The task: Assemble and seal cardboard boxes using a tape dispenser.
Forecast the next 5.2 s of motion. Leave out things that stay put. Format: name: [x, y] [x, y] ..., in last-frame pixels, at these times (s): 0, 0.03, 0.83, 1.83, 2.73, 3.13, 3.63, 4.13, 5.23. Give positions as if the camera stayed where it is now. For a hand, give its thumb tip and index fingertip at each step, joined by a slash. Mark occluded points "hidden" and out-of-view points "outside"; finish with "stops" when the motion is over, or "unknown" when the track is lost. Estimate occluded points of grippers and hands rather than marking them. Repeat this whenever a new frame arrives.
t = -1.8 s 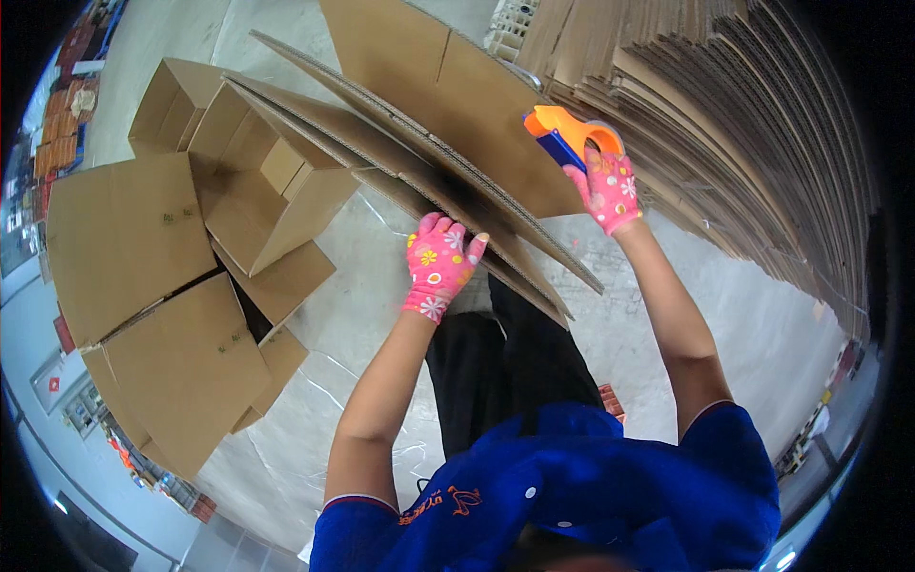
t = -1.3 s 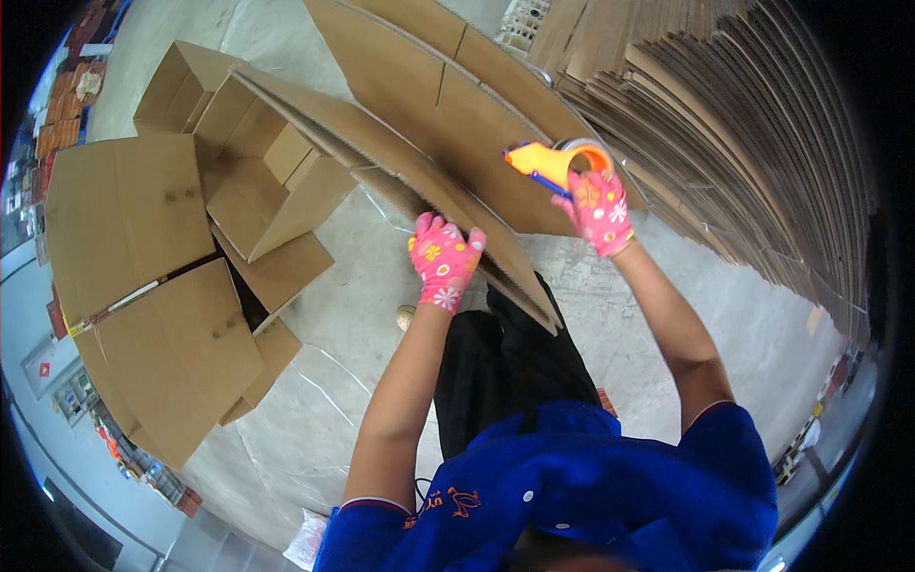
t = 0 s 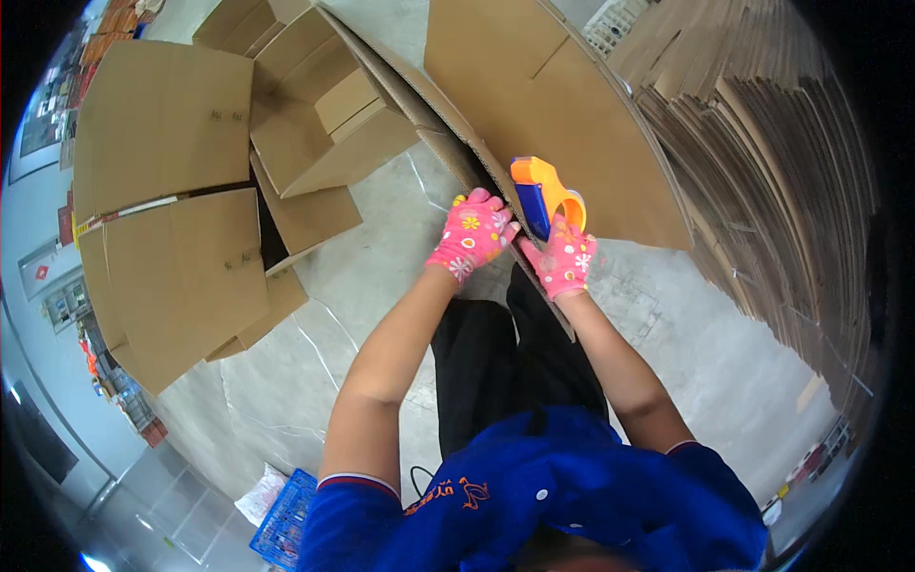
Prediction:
orange and blue tape dispenser: [546, 199] [545, 195] [673, 296] [640, 319] [574, 336] [505, 408] [490, 387] [449, 366] [496, 305]
brown cardboard box: [450, 143] [451, 141] [483, 262] [509, 330] [436, 322] [437, 332] [397, 286] [421, 312] [457, 314]
left hand: [510, 230]/[506, 213] [509, 232]/[505, 213] [445, 370]/[448, 363] [436, 331]/[407, 317] [390, 383]/[375, 370] [360, 301]/[334, 274] [319, 314]/[313, 325] [406, 382]/[402, 392] [408, 377]/[393, 361]
right hand: [526, 233]/[556, 215] [526, 232]/[557, 213] [634, 309]/[667, 314] [613, 341]/[644, 331] [552, 361]/[571, 342] [490, 426]/[509, 428] [482, 411]/[501, 403] [456, 389]/[456, 375] [484, 326]/[499, 325]

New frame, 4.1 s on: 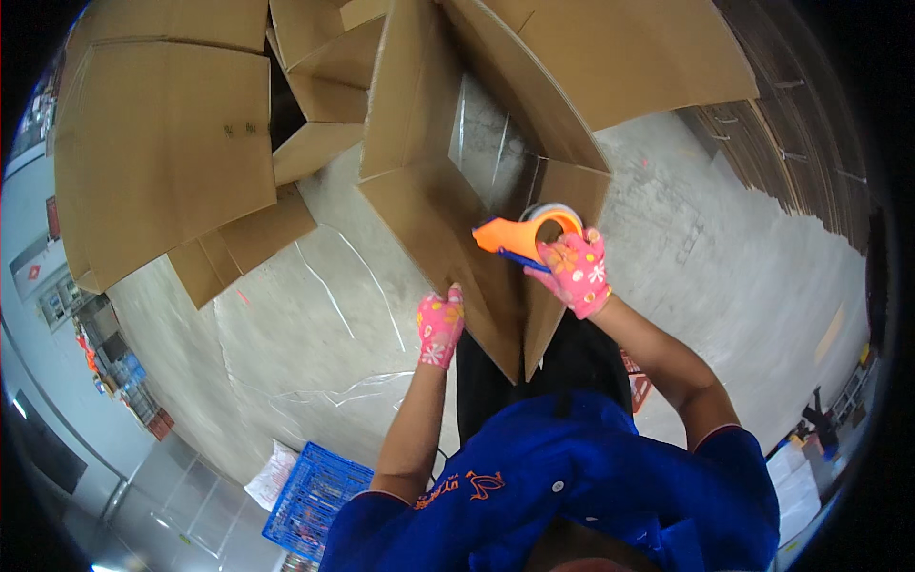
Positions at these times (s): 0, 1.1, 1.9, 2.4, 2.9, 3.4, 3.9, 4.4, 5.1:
orange and blue tape dispenser: [526, 237] [568, 169] [499, 128] [552, 271] [567, 238] [618, 160] [577, 188] [584, 187] [588, 197]
brown cardboard box: [479, 179] [535, 174] [526, 180] [511, 203] [526, 198] [497, 179] [509, 182] [507, 181] [514, 185]
left hand: [457, 284]/[449, 304] [468, 264]/[444, 247] [457, 268]/[437, 252] [434, 264]/[417, 256] [456, 252]/[433, 240] [498, 213]/[473, 187] [495, 144]/[454, 107] [499, 141]/[460, 106] [487, 104]/[482, 102]
right hand: [536, 273]/[539, 246] [554, 200]/[574, 193] [481, 157]/[503, 139] [541, 310]/[562, 267] [560, 278]/[575, 251] [596, 187]/[623, 187] [555, 207]/[580, 208] [561, 205]/[593, 198] [561, 214]/[592, 208]

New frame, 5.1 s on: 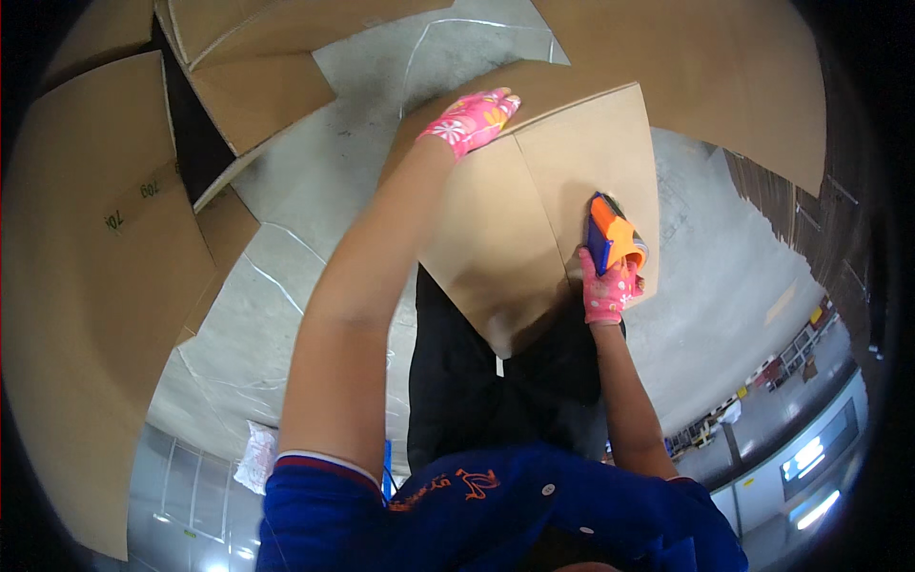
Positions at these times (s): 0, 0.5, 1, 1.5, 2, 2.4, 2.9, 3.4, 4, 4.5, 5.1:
orange and blue tape dispenser: [613, 236] [592, 260] [550, 274] [538, 207] [553, 220] [551, 218] [551, 212] [555, 250] [557, 317] [562, 323] [561, 347]
brown cardboard box: [529, 207] [535, 204] [542, 196] [542, 196] [529, 188] [534, 192] [547, 195] [547, 205] [553, 229] [550, 232] [558, 234]
left hand: [513, 105]/[498, 93] [521, 106]/[511, 92] [552, 235]/[555, 234] [527, 138]/[522, 144] [461, 29]/[454, 37] [485, 106]/[480, 106] [546, 127]/[540, 101] [557, 156]/[582, 117] [544, 151]/[569, 117] [556, 261]/[570, 227] [545, 191]/[553, 148]
right hand: [581, 253]/[614, 246] [562, 284]/[595, 252] [539, 317]/[555, 276] [534, 271]/[536, 253] [557, 265]/[556, 252] [558, 261]/[554, 261] [556, 239]/[549, 245] [558, 272]/[552, 276] [560, 337]/[559, 337] [563, 345]/[560, 342] [569, 367]/[556, 357]

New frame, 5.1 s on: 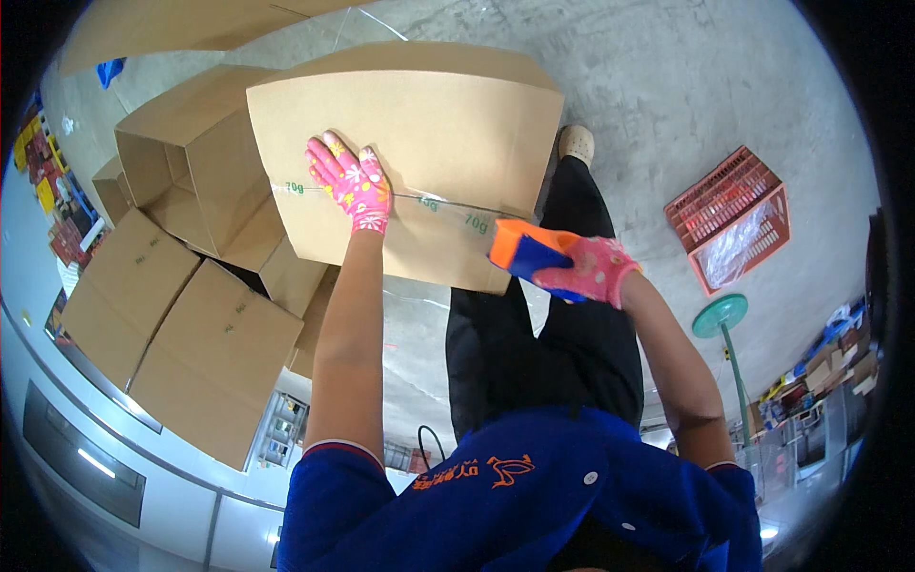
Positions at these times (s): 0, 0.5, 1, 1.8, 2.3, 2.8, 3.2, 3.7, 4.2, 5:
orange and blue tape dispenser: [535, 255] [647, 240] [542, 178] [572, 158] [592, 145] [561, 290] [570, 214] [503, 187] outside hidden
brown cardboard box: [407, 164] [403, 159] [401, 156] [409, 172] [432, 165] [382, 214] [385, 273] [404, 286] stops
brown cardboard box: [186, 26] [186, 26] [186, 26] [186, 26] [186, 26] [186, 26] [186, 26] [186, 26] [186, 26] [160, 27]
left hand: [369, 149]/[325, 135] [361, 149]/[321, 134] [522, 211]/[479, 170] [550, 209]/[512, 175] [255, 141]/[261, 148] [357, 408]/[363, 392] [413, 328]/[420, 306] [487, 287]/[488, 276] outside outside
right hand: [537, 279]/[562, 265] [645, 252]/[658, 244] [541, 191]/[556, 192] [500, 150]/[510, 165] [579, 132]/[564, 127] [562, 295]/[568, 289] [560, 251]/[591, 224] [511, 230]/[537, 194] [503, 2]/outside unknown

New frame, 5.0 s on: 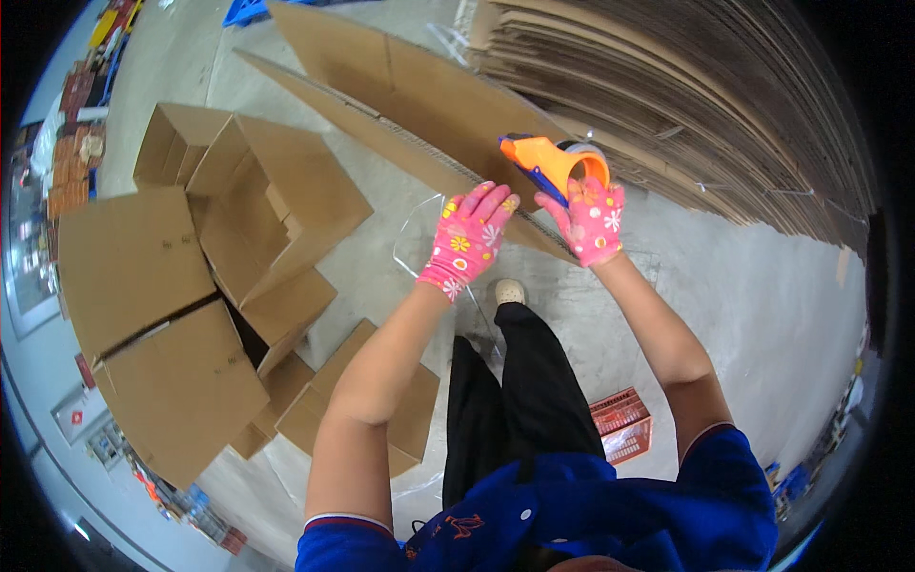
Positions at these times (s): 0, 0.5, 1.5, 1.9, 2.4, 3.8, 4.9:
orange and blue tape dispenser: [552, 167] [483, 262] [475, 346] [526, 297] [566, 322] [438, 435] [636, 333]
brown cardboard box: [407, 154] [364, 191] [442, 328] [464, 319] [476, 332] [420, 367] [438, 335]
left hand: [495, 232]/[516, 200] [391, 216]/[385, 218] [500, 405]/[482, 374] [494, 390]/[454, 356] [445, 386]/[433, 374] [438, 402]/[434, 393] [344, 403]/[329, 395]
right hand: [537, 206]/[563, 189] [467, 306]/[508, 281] [460, 392]/[486, 341] [507, 340]/[545, 302] [541, 357]/[572, 337] [440, 478]/[425, 444] [613, 359]/[633, 349]

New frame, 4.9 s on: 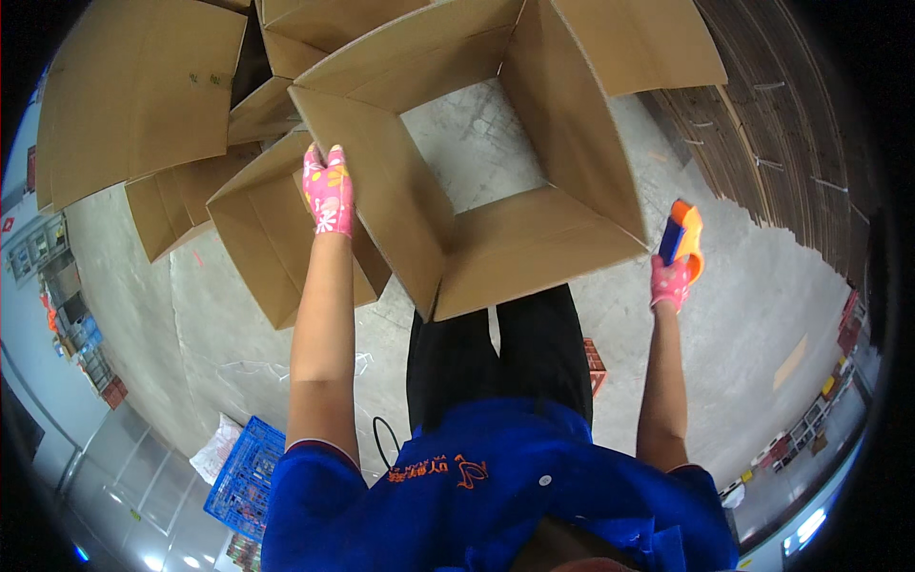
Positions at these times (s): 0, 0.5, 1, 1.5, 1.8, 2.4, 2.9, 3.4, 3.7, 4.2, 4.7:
orange and blue tape dispenser: [682, 240] [513, 264] [508, 134] outside [452, 58] [687, 88] [530, 154] [494, 35] [486, 45] [488, 46] [618, 81]
brown cardboard box: [472, 157] [495, 155] [490, 152] [479, 141] [493, 146] [507, 136] [496, 145] [483, 135] stops
left hand: [348, 156]/[330, 144] [381, 178]/[359, 160] [402, 197]/[377, 178] [427, 226]/[408, 207] [419, 230]/[401, 214] [512, 188]/[473, 166] [467, 142]/[431, 106] unknown
right hand: [653, 256]/[669, 259] [507, 282]/[513, 262] [508, 166]/[518, 150] [441, 24]/[450, 7] [447, 95]/[467, 76] [651, 102]/[665, 85] [529, 155]/[534, 143] [494, 62]/[499, 42] [496, 70]/[498, 52] [499, 75]/[501, 57] [588, 83]/[600, 97]

